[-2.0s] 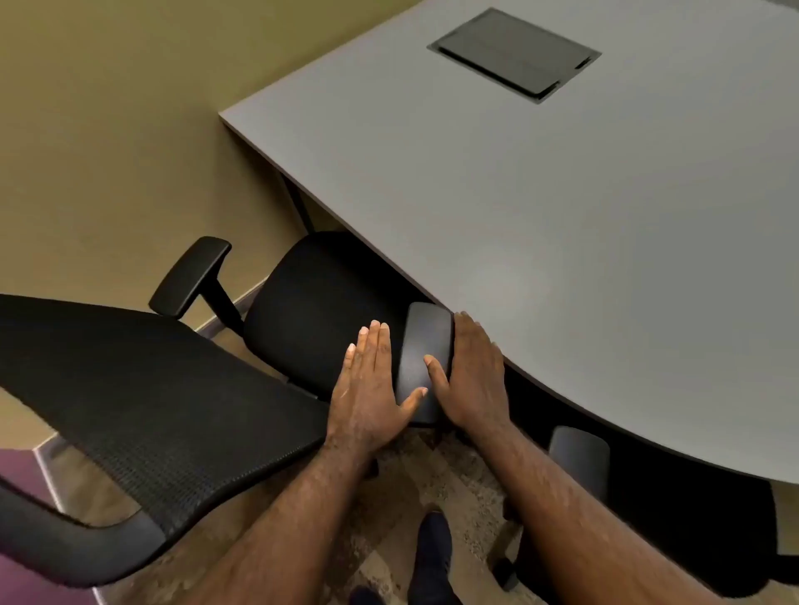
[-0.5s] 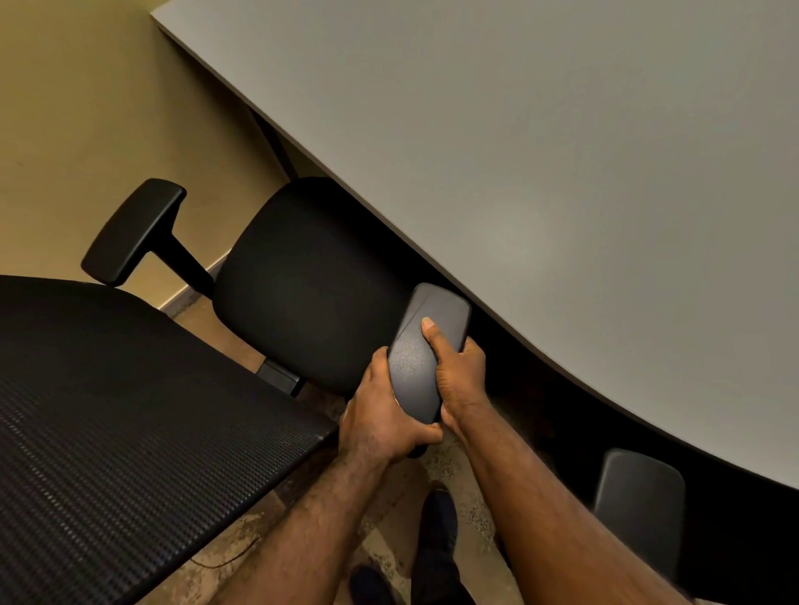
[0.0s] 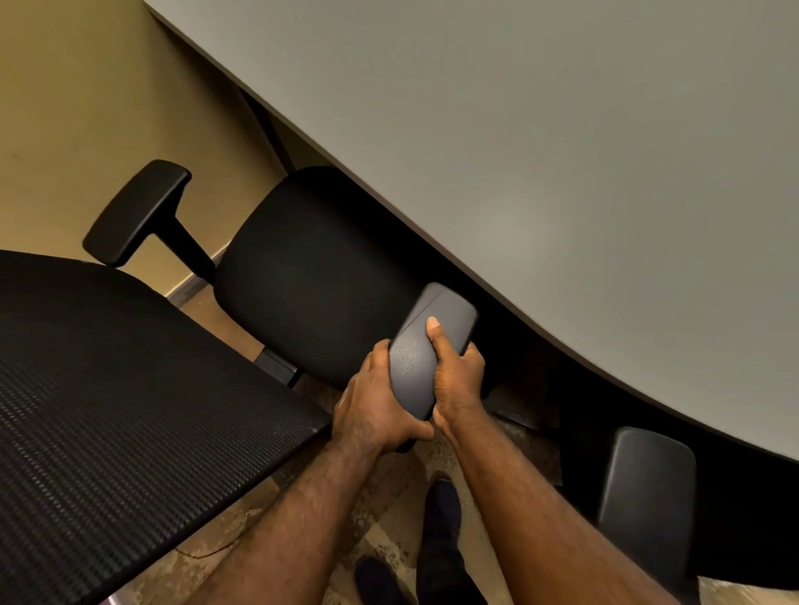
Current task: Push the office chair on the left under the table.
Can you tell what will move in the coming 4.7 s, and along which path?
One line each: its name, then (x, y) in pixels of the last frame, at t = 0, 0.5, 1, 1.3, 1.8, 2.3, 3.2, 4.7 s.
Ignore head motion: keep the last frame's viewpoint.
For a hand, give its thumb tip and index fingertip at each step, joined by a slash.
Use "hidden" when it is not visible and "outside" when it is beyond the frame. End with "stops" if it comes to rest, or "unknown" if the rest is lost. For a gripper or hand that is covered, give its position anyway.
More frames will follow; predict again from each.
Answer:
black mesh office chair: (256, 355) (259, 351) (258, 358) (263, 357) (255, 358) (199, 351) stops
left hand: (432, 430)/(389, 339) (425, 430)/(387, 345) (415, 435)/(382, 353) (415, 437)/(383, 355) (415, 453)/(370, 351) (406, 451)/(344, 343) (178, 203)/outside outside
right hand: (429, 322)/(438, 331) (426, 335)/(434, 345) (423, 350)/(427, 358) (426, 349)/(427, 359) (426, 358)/(428, 363) (445, 357)/(451, 370) (477, 137)/(551, 84) unknown

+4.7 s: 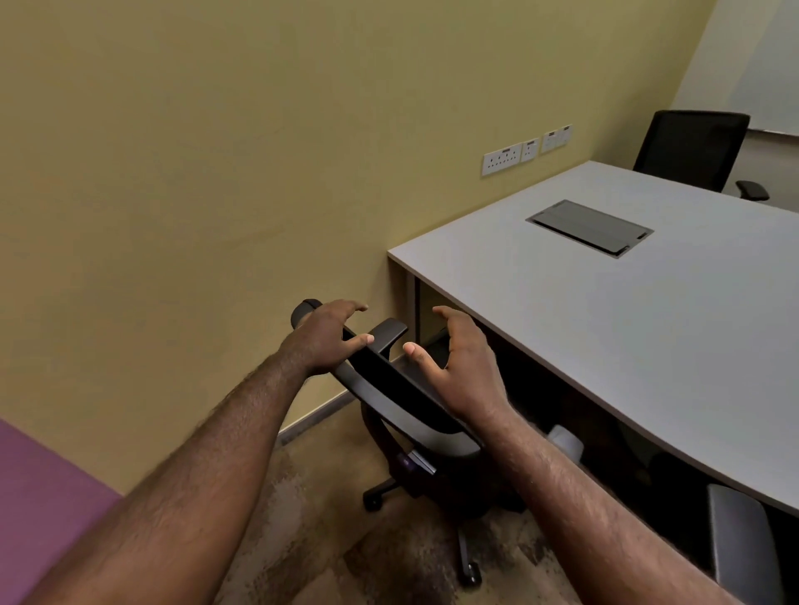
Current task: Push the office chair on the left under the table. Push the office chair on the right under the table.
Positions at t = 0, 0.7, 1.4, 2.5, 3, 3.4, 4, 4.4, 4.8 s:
black mesh office chair: (418, 418) (422, 400) (426, 380) (444, 354) (442, 347) (450, 344) (450, 341) (452, 340) (462, 349)
left hand: (369, 337)/(364, 307) (344, 396)/(342, 365) (352, 338)/(357, 335) (391, 277)/(400, 274) (399, 266)/(406, 264) (410, 261)/(415, 257) (410, 256)/(415, 253) (420, 260)/(426, 245) (445, 255)/(451, 219)
right hand: (405, 345)/(434, 309) (379, 413)/(393, 412) (407, 376)/(413, 372) (441, 301)/(447, 302) (444, 291)/(450, 290) (457, 283)/(463, 283) (455, 276)/(459, 276) (452, 274)/(465, 268) (457, 263)/(507, 238)

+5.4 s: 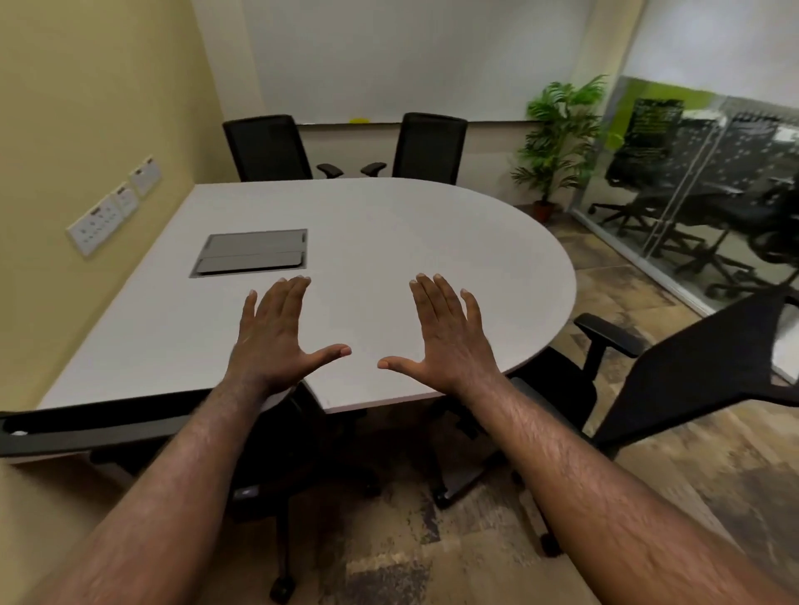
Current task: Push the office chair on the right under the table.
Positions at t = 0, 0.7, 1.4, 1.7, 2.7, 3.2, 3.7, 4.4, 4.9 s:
left hand: (352, 346)/(311, 279) (547, 323)/(507, 268) (565, 389)/(552, 335) (537, 421)/(548, 368) (534, 430)/(536, 388) (548, 432)/(529, 379) (527, 402)/(507, 409) (531, 396)/(517, 410) (527, 405)/(514, 419)
right hand: (385, 357)/(423, 281) (575, 331)/(607, 277) (570, 398)/(601, 368) (554, 430)/(588, 403) (557, 458)/(571, 414) (556, 455)/(570, 412) (544, 449)/(566, 408) (545, 454)/(558, 415) (539, 462)/(554, 424)

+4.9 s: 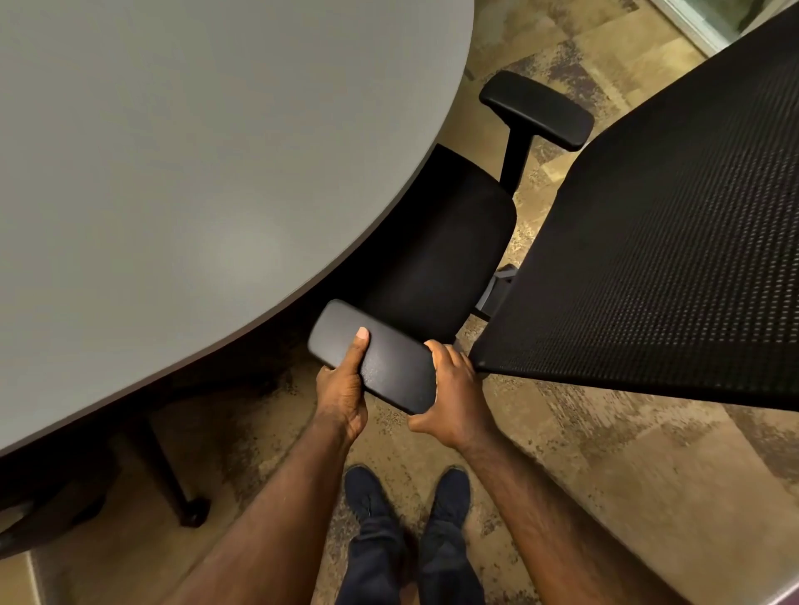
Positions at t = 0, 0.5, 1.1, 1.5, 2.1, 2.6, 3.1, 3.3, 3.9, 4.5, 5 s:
black mesh office chair: (518, 293) (509, 302) (542, 276) (542, 276) (542, 276) (542, 276) (542, 276) (542, 276) (542, 276) (542, 276) (553, 255)
left hand: (371, 333)/(366, 340) (382, 344)/(375, 348) (370, 353)/(364, 360) (365, 359)/(312, 317) (456, 334)/(349, 181) unknown
right hand: (403, 417)/(429, 337) (409, 420)/(436, 345) (397, 431)/(438, 341) (401, 392)/(459, 295) (571, 336)/outside unknown

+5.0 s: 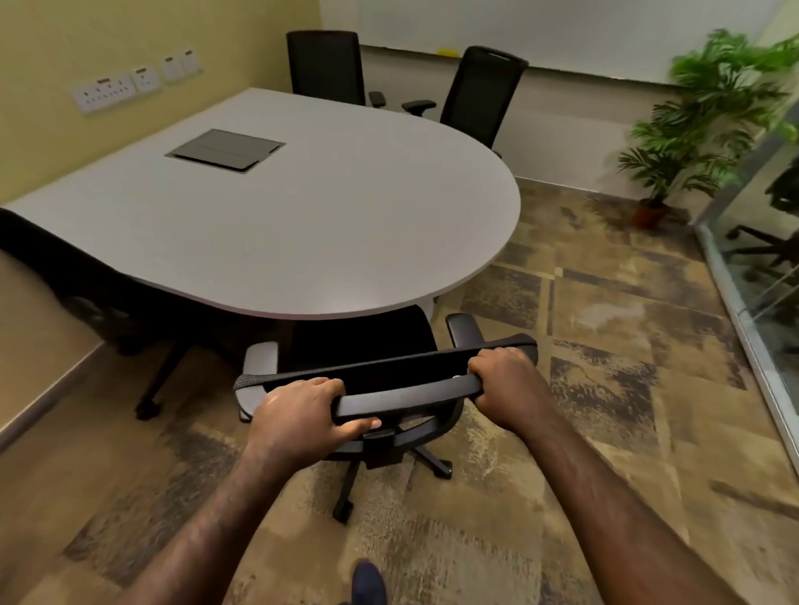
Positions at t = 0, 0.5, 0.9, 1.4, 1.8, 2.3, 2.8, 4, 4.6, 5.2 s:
black mesh office chair: (381, 405) (383, 390) (386, 375) (389, 358) (381, 352) (371, 347) (364, 342) (377, 353) (384, 352) (382, 340)
left hand: (381, 421)/(339, 411) (351, 383)/(331, 381) (349, 348)/(334, 345) (356, 319)/(341, 320) (351, 313)/(337, 311) (332, 299)/(319, 296) (319, 290)/(303, 292) (350, 314)/(334, 314) (358, 310)/(339, 312) (355, 294)/(339, 293)
right hand: (469, 385)/(475, 384) (471, 375)/(476, 365) (462, 335)/(465, 326) (461, 309)/(465, 300) (456, 299)/(457, 290) (436, 292)/(439, 283) (423, 290)/(427, 281) (449, 305)/(452, 297) (461, 307)/(463, 297) (454, 286)/(455, 277)

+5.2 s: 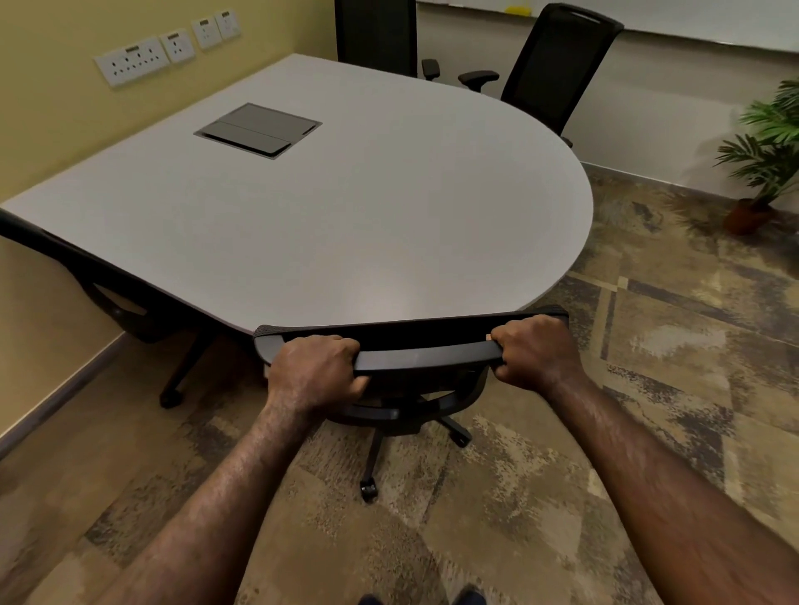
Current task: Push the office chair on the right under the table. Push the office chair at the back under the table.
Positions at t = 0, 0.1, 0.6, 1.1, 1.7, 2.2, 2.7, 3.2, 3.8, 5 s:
black mesh office chair: (406, 378) (407, 374) (414, 363) (419, 369) (424, 374) (418, 381) (415, 368) (415, 368) hidden hidden
left hand: (366, 372)/(346, 366) (367, 366)/(348, 361) (372, 357)/(352, 352) (386, 361)/(367, 356) (387, 370)/(372, 363) (425, 371)/(388, 334) (509, 334)/(472, 257) (745, 282)/(696, 200) outside outside/(792, 92)
right hand: (501, 362)/(505, 350) (500, 356)/(505, 345) (498, 345)/(501, 333) (512, 343)/(511, 333) (517, 348)/(516, 341) (506, 363)/(515, 305) (569, 348)/(628, 276) outside outside outside

